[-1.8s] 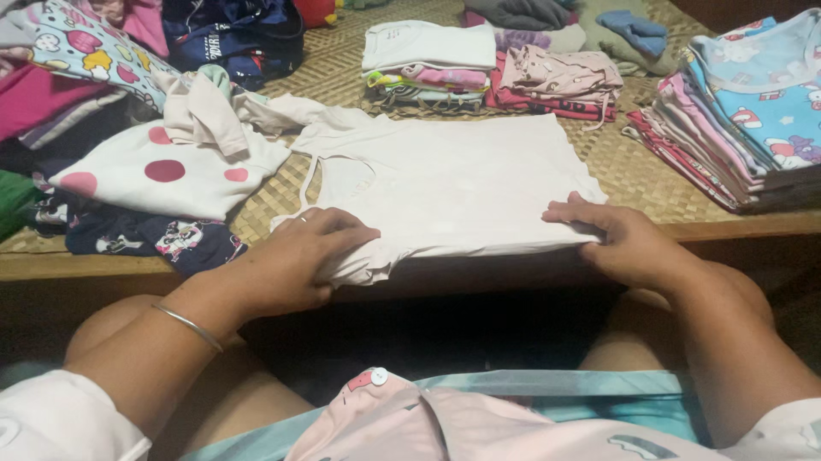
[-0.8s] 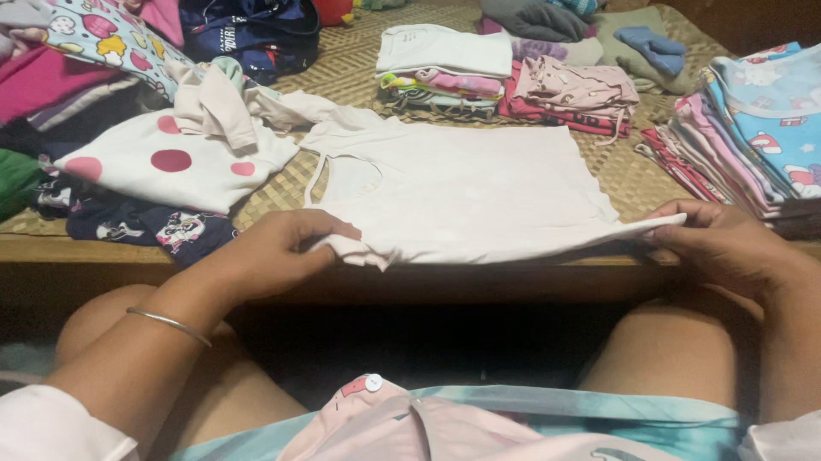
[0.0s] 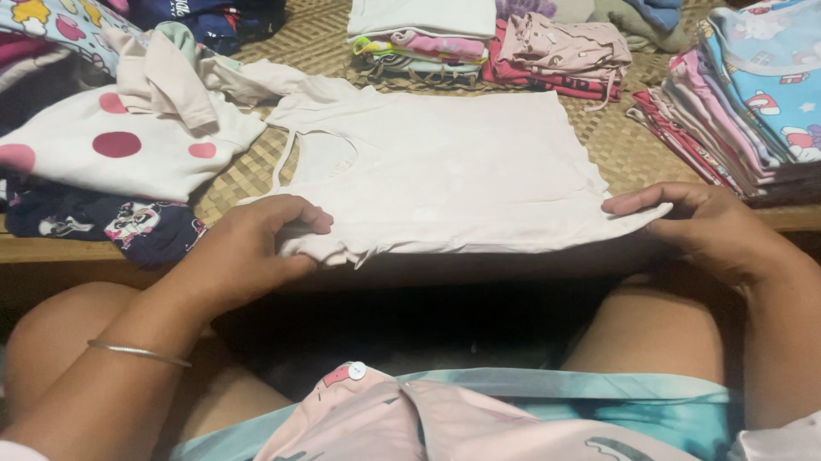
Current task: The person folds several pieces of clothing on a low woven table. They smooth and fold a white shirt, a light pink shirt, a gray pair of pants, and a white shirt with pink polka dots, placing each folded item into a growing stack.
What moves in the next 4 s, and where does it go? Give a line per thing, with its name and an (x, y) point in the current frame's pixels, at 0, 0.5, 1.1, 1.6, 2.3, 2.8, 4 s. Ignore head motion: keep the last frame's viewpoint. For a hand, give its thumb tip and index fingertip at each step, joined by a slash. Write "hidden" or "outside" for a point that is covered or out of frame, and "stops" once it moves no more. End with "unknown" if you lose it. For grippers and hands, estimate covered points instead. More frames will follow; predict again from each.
white shirt with lettering: (436, 173) (441, 156) (429, 151) (427, 149) (423, 164) (422, 169) (419, 175)
left hand: (311, 262)/(322, 229) (289, 189)/(300, 181) (288, 179)/(297, 163) (290, 175)/(298, 150) (292, 173)/(286, 140) (346, 200)/(329, 157) (296, 93)/(288, 74)
right hand: (645, 235)/(620, 212) (642, 172)/(637, 167) (582, 172)/(577, 152) (591, 168)/(584, 147) (561, 141)/(564, 116) (478, 169)/(497, 134) (536, 115)/(524, 103)

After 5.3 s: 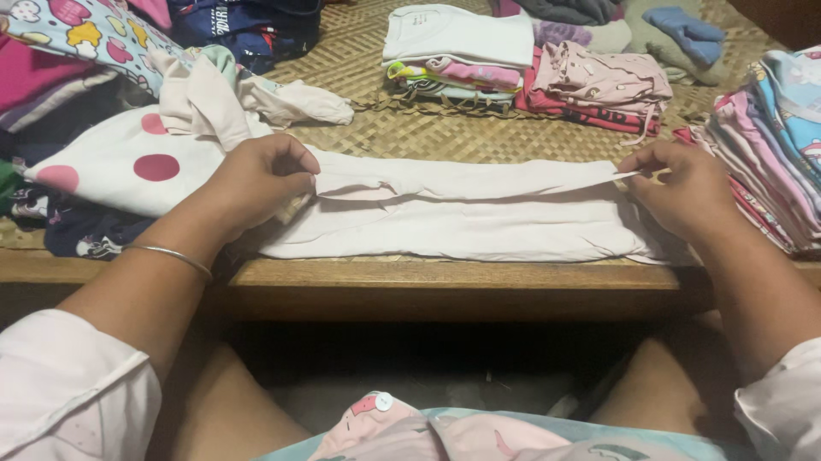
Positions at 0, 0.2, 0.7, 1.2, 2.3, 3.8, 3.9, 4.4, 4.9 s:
white shirt with lettering: (462, 207) (468, 208) (467, 209) (457, 210) (445, 213) (378, 217) (373, 218) (381, 206) (245, 112)
left hand: (315, 186)/(316, 172) (328, 215)/(339, 197) (319, 188)/(321, 177) (369, 195)/(362, 161) (359, 201)/(347, 166) (308, 147)/(326, 171) (310, 184)/(312, 183) (379, 219)/(342, 156) (183, 169)/(193, 133)
right hand: (627, 183)/(627, 168) (629, 188)/(622, 174) (639, 188)/(632, 179) (545, 190)/(569, 160) (533, 183)/(551, 153) (381, 139)/(381, 121) (423, 159)/(418, 138) (450, 202)/(436, 193) outside

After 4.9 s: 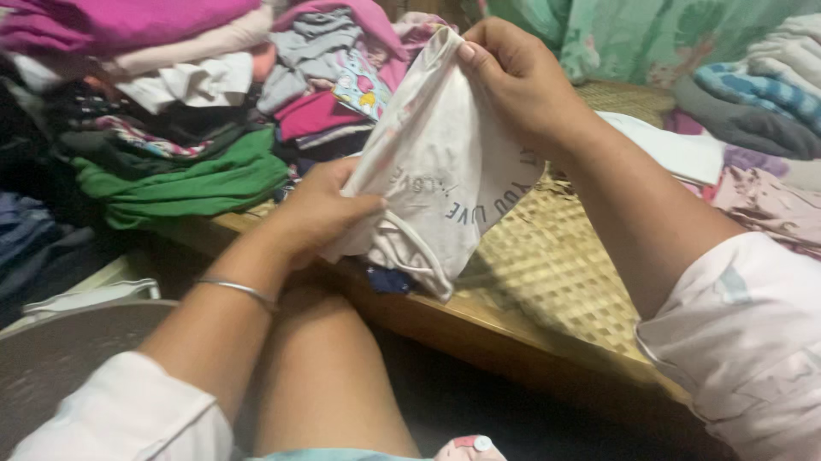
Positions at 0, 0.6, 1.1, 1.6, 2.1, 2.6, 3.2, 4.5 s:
white shirt with lettering: (439, 173) (273, 189) (264, 182) (304, 155) (339, 197) (367, 157) (316, 165) (262, 225)
left hand: (382, 205)/(393, 180) (246, 153)/(266, 142) (227, 92)/(255, 87) (243, 65)/(279, 64) (337, 88)/(361, 98) (302, 195)/(311, 178) (241, 137)/(278, 139) (236, 210)/(244, 200)
right hand: (457, 45)/(457, 55) (241, 61)/(229, 76) (277, 90)/(274, 95) (379, 86)/(375, 94) (341, 59)/(335, 69) (392, 23)/(388, 42) (389, 91)/(384, 102) (280, 208)/(294, 174)

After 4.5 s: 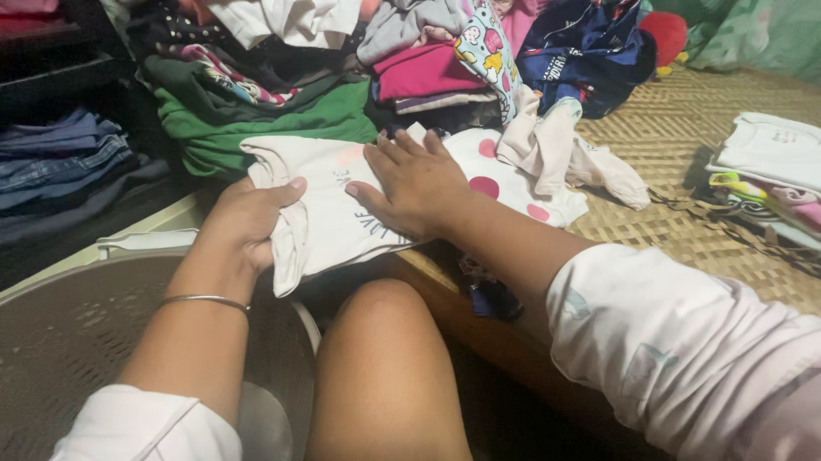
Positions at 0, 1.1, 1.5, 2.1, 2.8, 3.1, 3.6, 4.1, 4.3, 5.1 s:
white shirt with lettering: (331, 205) (332, 208) (330, 213) (340, 181) (624, 186) (654, 310) (655, 304) (679, 304) (686, 308) (695, 303)
left hand: (304, 182)/(314, 169) (296, 184)/(306, 174) (297, 188)/(307, 178) (299, 145)/(319, 133) (599, 131)/(625, 144) (606, 235)/(591, 190) (681, 295)/(668, 248) (681, 295)/(663, 247) (686, 298)/(660, 247) (673, 283)/(659, 243)
right hand: (356, 191)/(376, 147) (356, 186)/(362, 163) (357, 192)/(365, 166) (395, 141)/(388, 126) (703, 219)/(674, 195) outside (690, 299)/(692, 265) (742, 323)/(782, 325) (756, 354)/(791, 362) (784, 378)/(787, 346)

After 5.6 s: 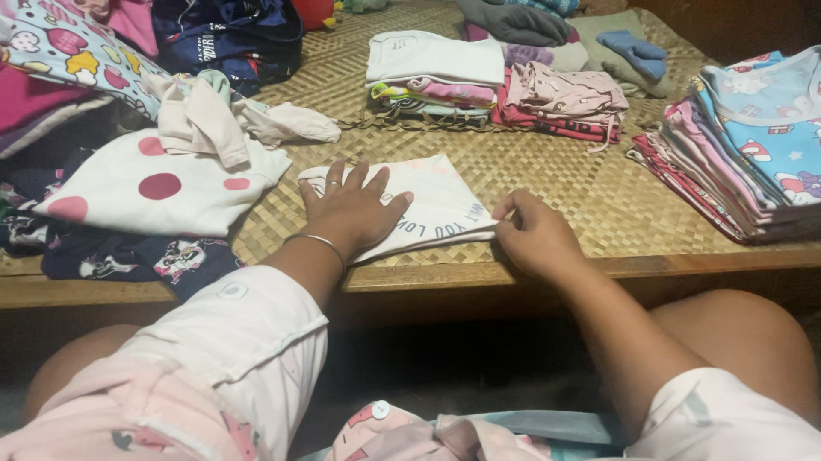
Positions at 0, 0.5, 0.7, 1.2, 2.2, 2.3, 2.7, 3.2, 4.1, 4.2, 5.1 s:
white shirt with lettering: (417, 205) (394, 207) (396, 203) (392, 211) (411, 210) (419, 210) (424, 210) (457, 141) (444, 69) (453, 62) (453, 62)
light pink shirt: (224, 118) (224, 118) (224, 118) (224, 118) (224, 118) (224, 118) (224, 118) (224, 118) (224, 118) (224, 118) (259, 129)
left hand: (406, 197)/(382, 168) (390, 193)/(383, 169) (387, 194)/(380, 166) (352, 169)/(332, 146) (365, 200)/(337, 190) (367, 196)/(339, 187) (376, 203)/(363, 167) (388, 154)/(389, 121) (348, 104)/(342, 87) (370, 103)/(369, 82) (216, 171)/(221, 158)
right hand: (498, 227)/(500, 217) (412, 189)/(404, 164) (413, 187)/(418, 159) (449, 188)/(461, 169) (478, 198)/(487, 166) (482, 199)/(485, 174) (475, 208)/(464, 193) (516, 164)/(504, 134) (511, 83)/(519, 75) (501, 98)/(516, 86) (273, 174)/(275, 125)

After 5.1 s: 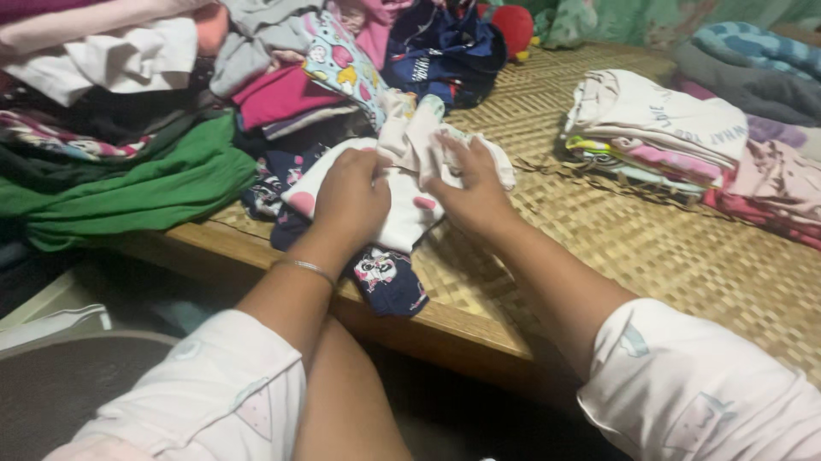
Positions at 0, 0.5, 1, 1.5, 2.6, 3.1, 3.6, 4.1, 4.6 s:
light pink shirt: (430, 141) (485, 207) (579, 244) (582, 255) (564, 256) (556, 257) (564, 257) (571, 257) (652, 268)
left hand: (385, 175)/(392, 163) (398, 201)/(401, 190) (521, 276)/(530, 233) (506, 269)/(529, 219) (514, 286)/(501, 267) (506, 284)/(495, 271) (505, 287)/(500, 268) (504, 286)/(496, 267) (503, 206)/(516, 185)
right hand: (428, 184)/(442, 137) (544, 225)/(566, 243) (598, 254)/(614, 233) (602, 288)/(603, 272) (599, 290)/(598, 279) (583, 298)/(580, 283) (580, 308)/(581, 291) (652, 254)/(639, 242) outside

